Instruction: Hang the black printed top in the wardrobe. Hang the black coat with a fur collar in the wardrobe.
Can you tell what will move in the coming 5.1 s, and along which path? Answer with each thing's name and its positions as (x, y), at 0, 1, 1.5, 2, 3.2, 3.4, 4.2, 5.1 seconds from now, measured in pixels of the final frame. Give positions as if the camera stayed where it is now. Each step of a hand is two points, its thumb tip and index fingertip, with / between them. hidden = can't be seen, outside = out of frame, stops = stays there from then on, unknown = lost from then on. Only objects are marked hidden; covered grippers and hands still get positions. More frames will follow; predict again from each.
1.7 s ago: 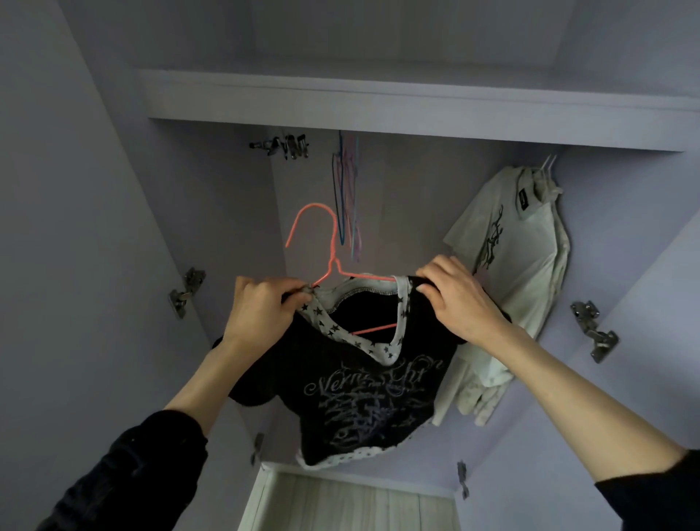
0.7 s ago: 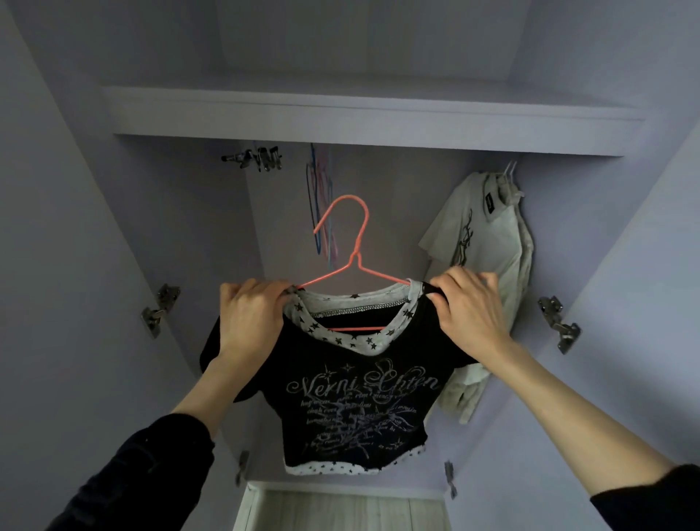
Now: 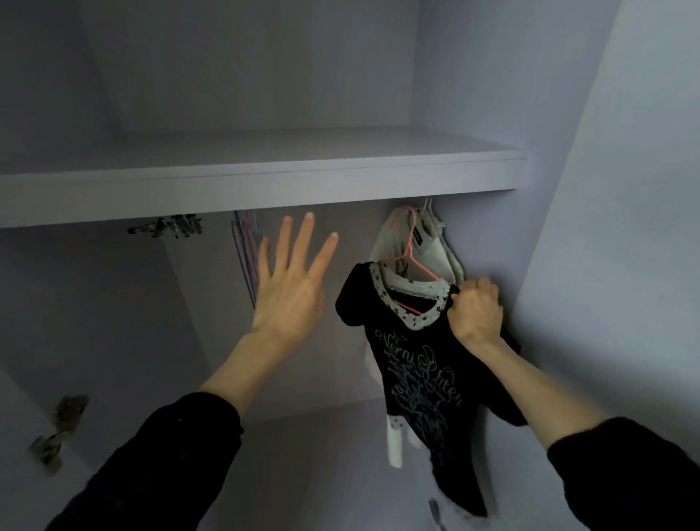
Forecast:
black printed top: (424, 372) (405, 311) (411, 306) (409, 294) stops
coral pink hanger: (408, 252) (410, 222) (426, 214) (428, 225) stops
left hand: (303, 284)/(326, 232) (305, 243)/(335, 192) (333, 276)/(347, 224) (527, 527)/(529, 497) unknown
right hand: (462, 300)/(468, 292) (419, 253)/(434, 247) (431, 264)/(438, 249) outside unknown

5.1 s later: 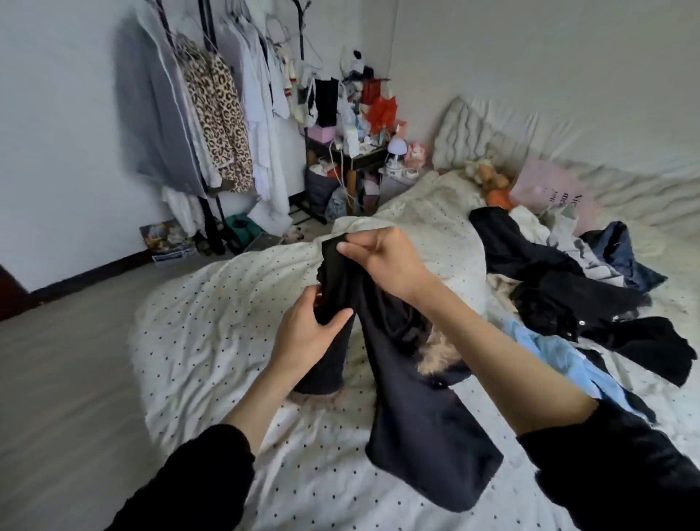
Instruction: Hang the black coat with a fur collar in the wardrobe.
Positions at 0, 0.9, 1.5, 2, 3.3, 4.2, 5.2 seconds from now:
left hand: (347, 306)/(329, 293) outside unknown

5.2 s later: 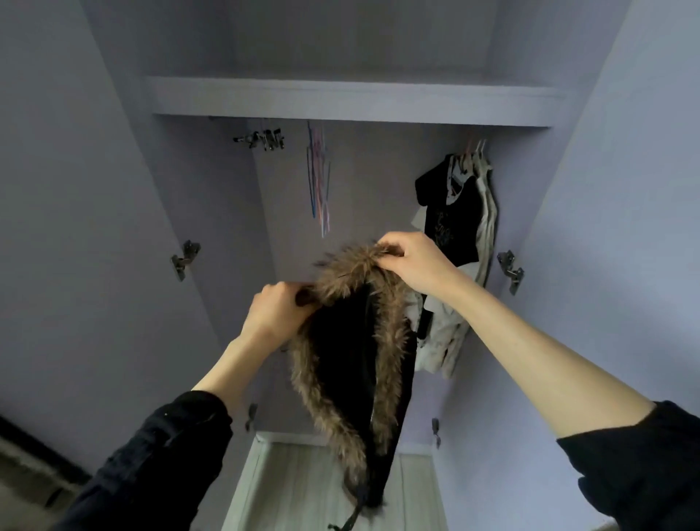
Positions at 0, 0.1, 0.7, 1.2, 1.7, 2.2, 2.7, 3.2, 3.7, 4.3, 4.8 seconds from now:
black coat with fur collar: (350, 356) (355, 348) (290, 297) (263, 268) (273, 269) (263, 273) (249, 277) (271, 279) (294, 274) (298, 282) (287, 297)
light blue hanger: hidden hidden hidden (322, 175) (317, 176) (322, 166) (320, 166) (335, 176) (363, 174) (402, 236) (391, 256)
left hand: (317, 299)/(313, 295) (298, 288)/(299, 282) (285, 243)/(281, 245) (262, 229)/(260, 227) (265, 232)/(263, 230) (263, 236)/(262, 231) (249, 240)/(247, 235) (274, 236)/(275, 235) (290, 226)/(290, 227) (296, 243)/(297, 241) (274, 247)/(273, 250)
right hand: (370, 255)/(366, 256) (377, 256)/(374, 252) (334, 245)/(343, 251) (326, 191)/(320, 198) (310, 186)/(314, 193) (300, 191)/(310, 200) (305, 192)/(308, 196) (337, 182)/(330, 186) (374, 200)/(362, 192) (402, 237)/(400, 244) (389, 252)/(382, 264)

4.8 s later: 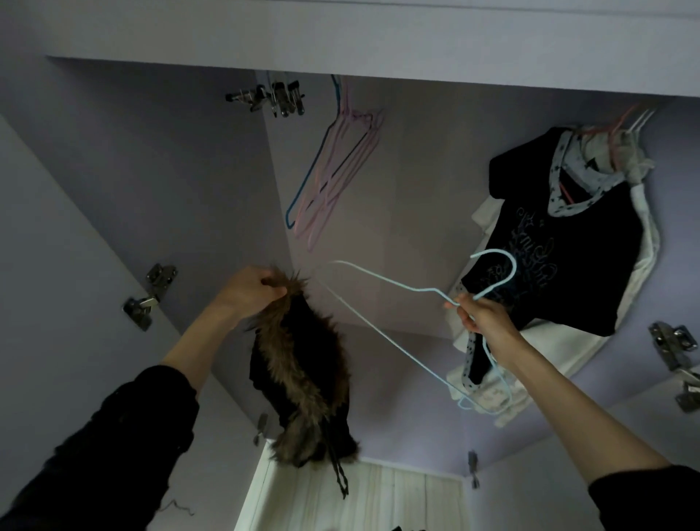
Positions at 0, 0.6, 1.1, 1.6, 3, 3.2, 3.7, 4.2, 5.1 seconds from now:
black coat with fur collar: (301, 367) (284, 351) (319, 354) (323, 350) (333, 346) (334, 347) (330, 342) (324, 342) (344, 352)
light blue hanger: (465, 307) (407, 298) (386, 289) (384, 283) (317, 254) (312, 261) (286, 247) (274, 246) (330, 265)
left hand: (283, 286)/(282, 286) (302, 276)/(299, 276) (347, 279)/(353, 262) (334, 280)/(346, 267) (256, 281)/(277, 259) (249, 301)/(271, 272) (241, 285)/(251, 258) (229, 287)/(238, 261) (289, 289)/(297, 279)
right hand: (460, 297)/(447, 315) (399, 292)/(392, 308) (376, 281)/(385, 306) (363, 328)/(356, 309) (448, 298)/(442, 291) (447, 302)/(446, 303) (455, 306)/(450, 305) (430, 297)/(431, 298) (415, 300)/(422, 296)

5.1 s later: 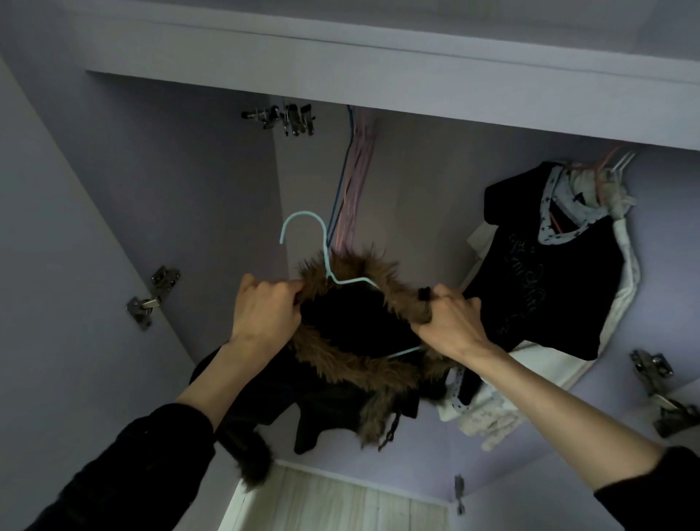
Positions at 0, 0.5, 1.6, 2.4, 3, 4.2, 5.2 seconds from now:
black coat with fur collar: (339, 361) (339, 364) (324, 350) (321, 360) (335, 343) (369, 350) (357, 364)
light blue hanger: (330, 276) (338, 280) (319, 265) (288, 261) (330, 245) (396, 265) (368, 262)
left hand: (289, 297)/(298, 288) (277, 305)/(291, 285) (258, 300)/(268, 286) (236, 296)/(241, 283) (269, 274)/(280, 259) (297, 298)/(310, 297) (301, 279)/(310, 275)
right hand: (409, 315)/(416, 311) (440, 337)/(447, 347) (437, 349)/(438, 353) (415, 339)/(416, 344) (435, 295)/(436, 275) (441, 282)/(437, 278) (454, 308)/(436, 295)

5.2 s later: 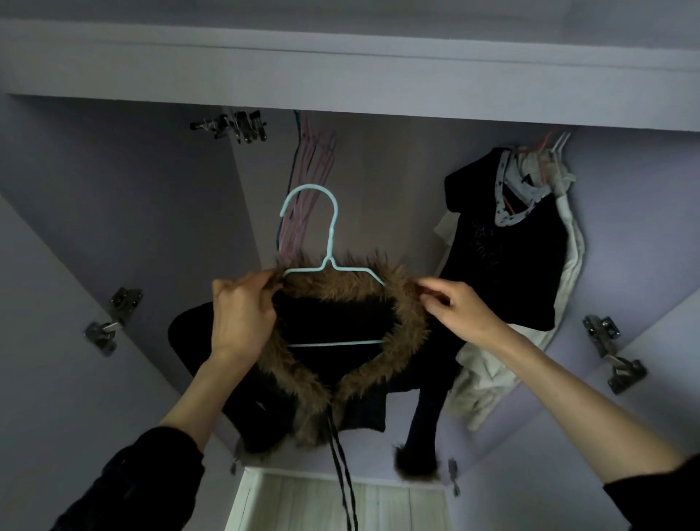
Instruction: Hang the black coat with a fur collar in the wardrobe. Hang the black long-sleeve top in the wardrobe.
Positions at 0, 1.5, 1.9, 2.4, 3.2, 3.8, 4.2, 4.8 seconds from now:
black coat with fur collar: (328, 361) (481, 269) (487, 269) (495, 282) hidden hidden hidden hidden
light blue hanger: (329, 261) (510, 157) (523, 165) (539, 157) hidden hidden hidden hidden
left hand: (265, 285)/(274, 280) (388, 161)/(450, 85) (385, 165)/(451, 89) (391, 221)/(430, 150) unknown
right hand: (416, 296)/(399, 285) (521, 206)/(527, 200) (526, 223)/(539, 225) (514, 231)/(520, 213) outside unknown

